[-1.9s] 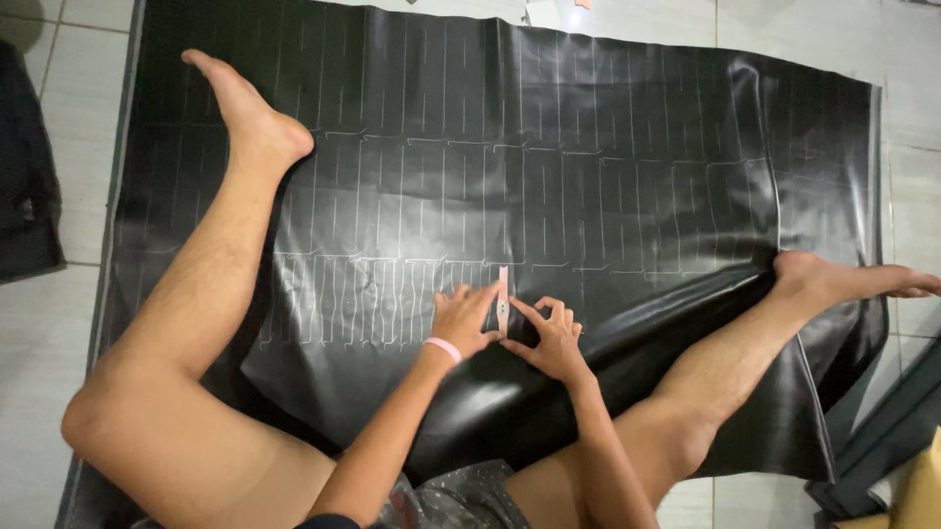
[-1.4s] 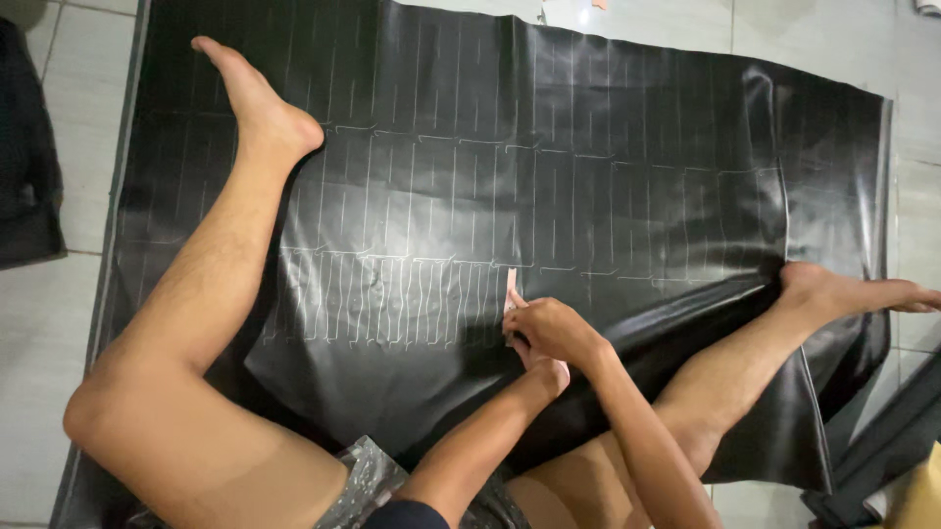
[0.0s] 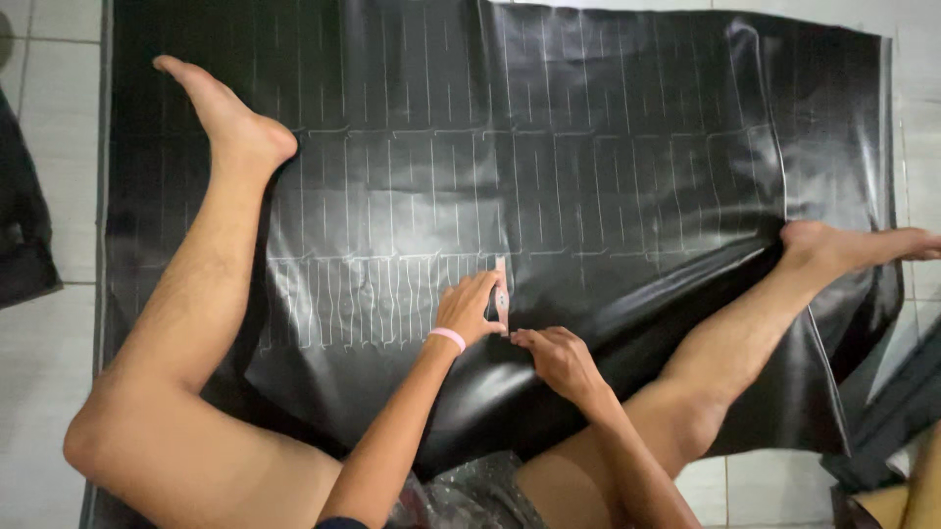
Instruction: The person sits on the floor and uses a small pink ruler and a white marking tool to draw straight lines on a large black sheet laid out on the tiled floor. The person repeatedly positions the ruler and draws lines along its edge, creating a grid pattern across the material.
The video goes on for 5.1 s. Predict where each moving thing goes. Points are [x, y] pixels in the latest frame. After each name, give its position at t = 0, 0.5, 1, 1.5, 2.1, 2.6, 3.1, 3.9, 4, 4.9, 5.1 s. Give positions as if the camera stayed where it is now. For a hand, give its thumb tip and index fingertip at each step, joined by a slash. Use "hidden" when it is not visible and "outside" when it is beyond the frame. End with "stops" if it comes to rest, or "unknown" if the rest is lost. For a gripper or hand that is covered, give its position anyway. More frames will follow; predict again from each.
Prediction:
thin marking pen: [512, 336] [509, 295] [590, 329] hidden hidden hidden [504, 259] [505, 340] [505, 343] [558, 304] hidden
left hand: [502, 331]/[499, 282] [498, 332]/[486, 271] [504, 336]/[494, 274] [501, 343]/[500, 285] [514, 317]/[510, 297] [506, 333]/[512, 302] [534, 296]/[504, 273] [499, 337]/[499, 288] [499, 338]/[497, 290] [514, 334]/[524, 282] [495, 360]/[499, 309]
right hand: [535, 343]/[519, 338] [529, 300]/[521, 299] [517, 344]/[525, 298] [512, 347]/[515, 301] [532, 300]/[549, 269] [512, 332]/[501, 327] [518, 255]/[509, 257] [528, 349]/[513, 343] [530, 346]/[515, 341] [566, 297]/[561, 294] [519, 325]/[532, 294]

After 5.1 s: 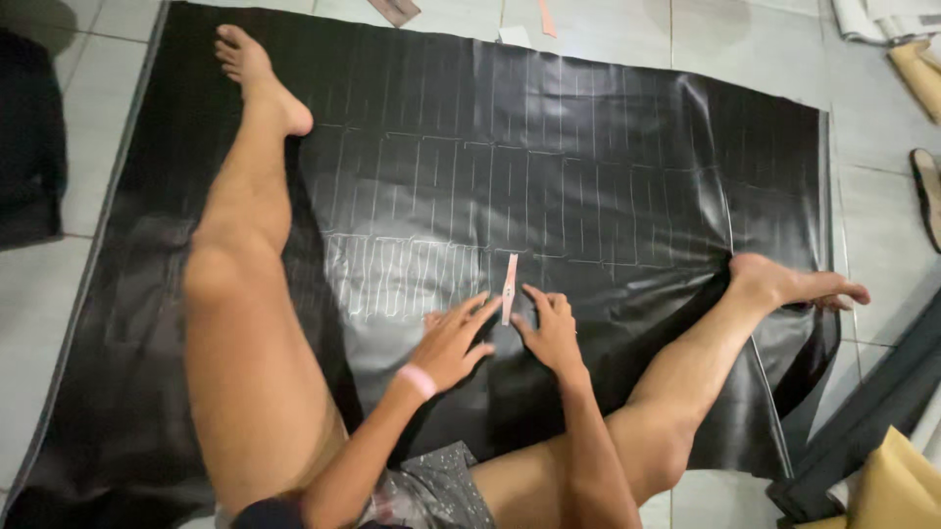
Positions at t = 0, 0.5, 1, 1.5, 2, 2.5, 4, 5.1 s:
small pink ruler template: [509, 289] [509, 289] [509, 289] [509, 289] [468, 319] [461, 311] [472, 301] [465, 303]
left hand: [491, 351]/[496, 301] [295, 421]/[256, 399] [207, 409]/[152, 387] [376, 360]/[358, 334] [227, 351]/[217, 337] [452, 345]/[455, 287] [481, 324]/[486, 301] [460, 330]/[460, 307]
right hand: [515, 319]/[528, 289] [508, 345]/[518, 311] [450, 391]/[452, 356] [433, 393]/[435, 366] [464, 359]/[476, 314] [458, 348]/[469, 304] [473, 341]/[461, 336] [491, 281]/[481, 275]

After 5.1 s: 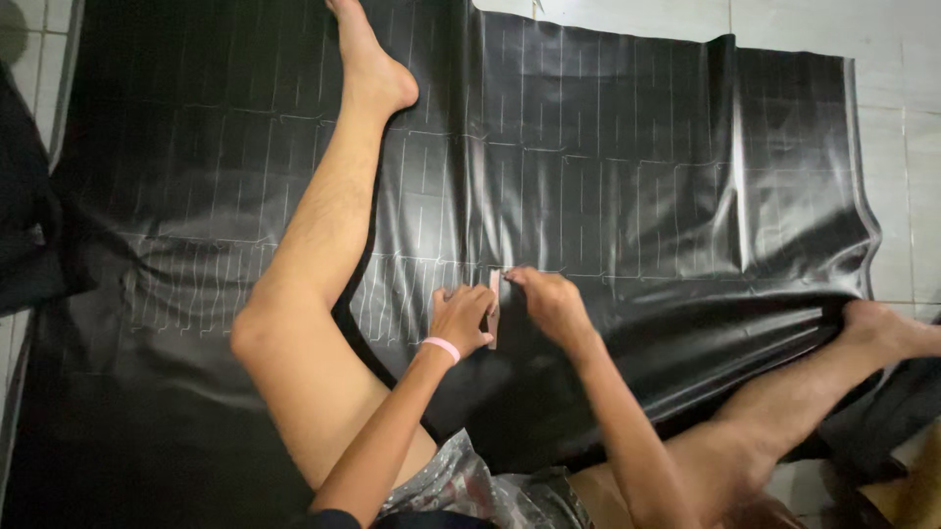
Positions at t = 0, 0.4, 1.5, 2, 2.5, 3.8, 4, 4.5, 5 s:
small pink ruler template: [494, 309] [494, 306] [489, 313] [501, 314] [499, 310] [505, 306] [509, 287] [503, 325] [503, 321]
thin marking pen: [506, 275] hidden hidden [582, 349] hidden [514, 266] [517, 270] [523, 281] [512, 368]
left hand: [489, 336]/[490, 313] [490, 335]/[489, 300] [488, 347]/[486, 305] [494, 349]/[493, 290] [493, 351]/[499, 293] [512, 333]/[522, 307] [526, 315]/[517, 294] [497, 356]/[500, 309] [499, 355]/[501, 318]
right hand: [524, 289]/[514, 282] [524, 357]/[509, 349] [532, 315]/[522, 311] [507, 359]/[512, 317] [504, 354]/[510, 317] [528, 266]/[521, 263] [538, 270]/[529, 267] [541, 280]/[529, 278] [532, 380]/[517, 371]

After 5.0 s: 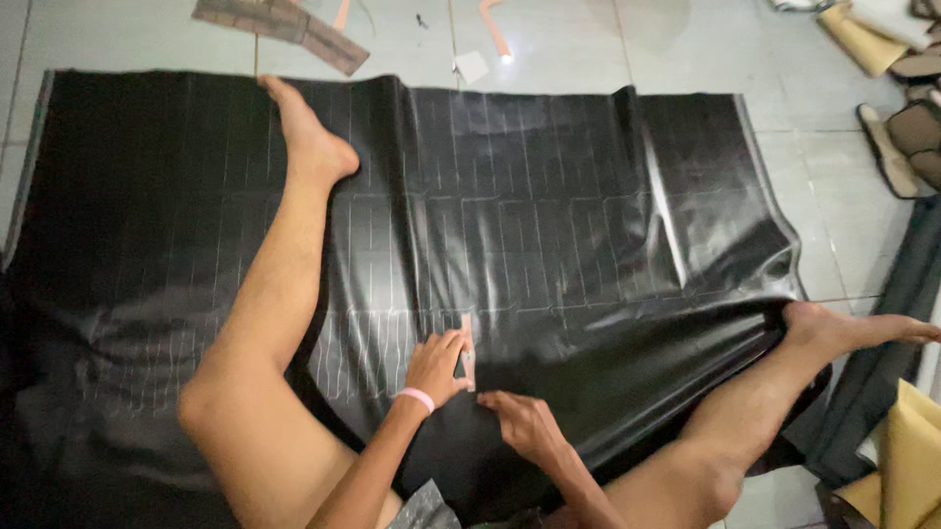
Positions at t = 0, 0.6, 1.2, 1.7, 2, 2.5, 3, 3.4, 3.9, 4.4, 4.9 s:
small pink ruler template: [468, 353] [467, 351] [484, 345] [481, 345] [480, 344] [485, 340] [483, 337] [485, 326] [484, 338] stops
thin marking pen: [479, 397] [481, 352] [561, 369] [559, 369] hidden hidden hidden [492, 301] [494, 324] [497, 347] hidden
left hand: [468, 387]/[465, 350] [468, 384]/[459, 325] [477, 380]/[471, 325] [477, 383]/[476, 330] [481, 383]/[478, 330] [498, 373]/[498, 347] [484, 366]/[491, 340] [499, 355]/[491, 338] [489, 372]/[483, 331] stops
right hand: [500, 407]/[485, 399] [502, 358]/[487, 350] [490, 385]/[494, 343] [489, 385]/[490, 346] [486, 384]/[490, 345] [506, 346]/[496, 327] [492, 335]/[485, 330] [507, 295]/[500, 296] [521, 401]/[508, 395] [516, 356]/[505, 347] [527, 343]/[519, 338]

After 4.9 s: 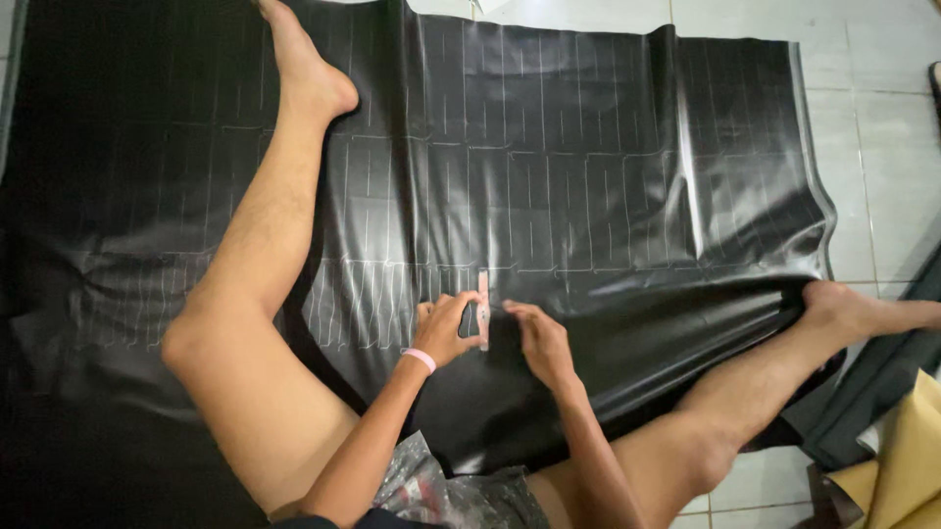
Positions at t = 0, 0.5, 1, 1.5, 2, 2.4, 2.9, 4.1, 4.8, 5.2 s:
small pink ruler template: [484, 310] [494, 309] [495, 309] [494, 308] [493, 306] [495, 306] [496, 289] [493, 307] [502, 316] [509, 332]
thin marking pen: hidden hidden hidden hidden hidden hidden [507, 268] [502, 311] hidden hidden
left hand: [484, 346]/[481, 302] [489, 344]/[488, 291] [491, 344]/[492, 298] [491, 345]/[488, 301] [494, 338]/[502, 307] [498, 337]/[511, 311] [506, 308]/[493, 284] [495, 345]/[486, 280] [493, 353]/[490, 300] [504, 371]/[502, 315]
right hand: [522, 315]/[514, 309] [499, 352]/[504, 307] [499, 353]/[504, 309] [498, 352]/[504, 310] [502, 343]/[496, 330] [505, 323]/[499, 319] [520, 267]/[513, 267] [523, 317]/[511, 311] [508, 357]/[512, 317] [516, 375]/[522, 337]

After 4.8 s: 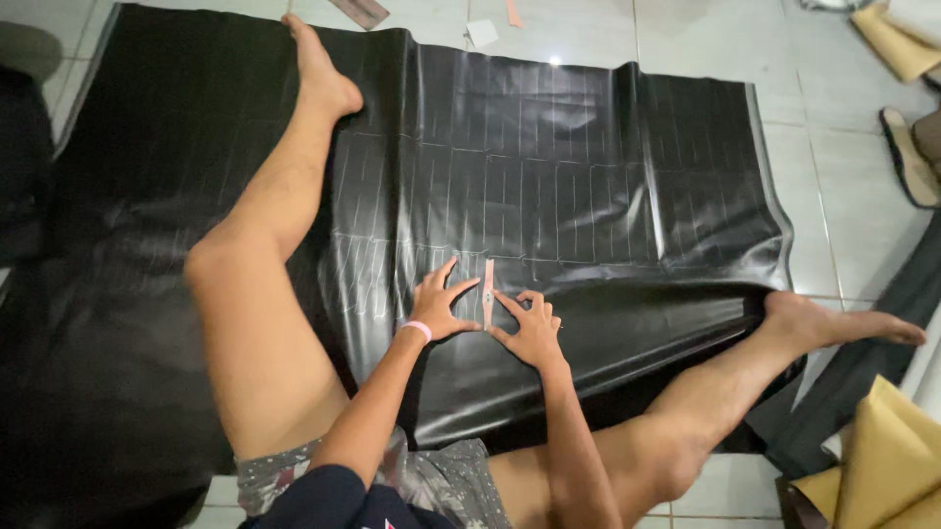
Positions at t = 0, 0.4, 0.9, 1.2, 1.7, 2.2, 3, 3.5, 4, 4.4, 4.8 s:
thin marking pen: hidden hidden hidden hidden hidden hidden hidden hidden [510, 325] [507, 299] [538, 285]
left hand: [477, 331]/[477, 281] [486, 346]/[487, 293] [486, 337]/[486, 288] [491, 335]/[489, 286] [500, 332]/[511, 301] [512, 298]/[500, 291] [492, 327]/[506, 297] [496, 316]/[497, 294] [500, 327]/[494, 275] [500, 332]/[493, 277] [503, 335]/[502, 279]
right hand: [491, 334]/[496, 296] [497, 350]/[504, 314] [495, 344]/[501, 306] [498, 339]/[503, 303] [538, 284]/[532, 274] [492, 319]/[485, 318] [502, 274]/[503, 271] [524, 267]/[516, 262] [530, 329]/[517, 322] [524, 302]/[513, 296] [555, 290]/[545, 288]

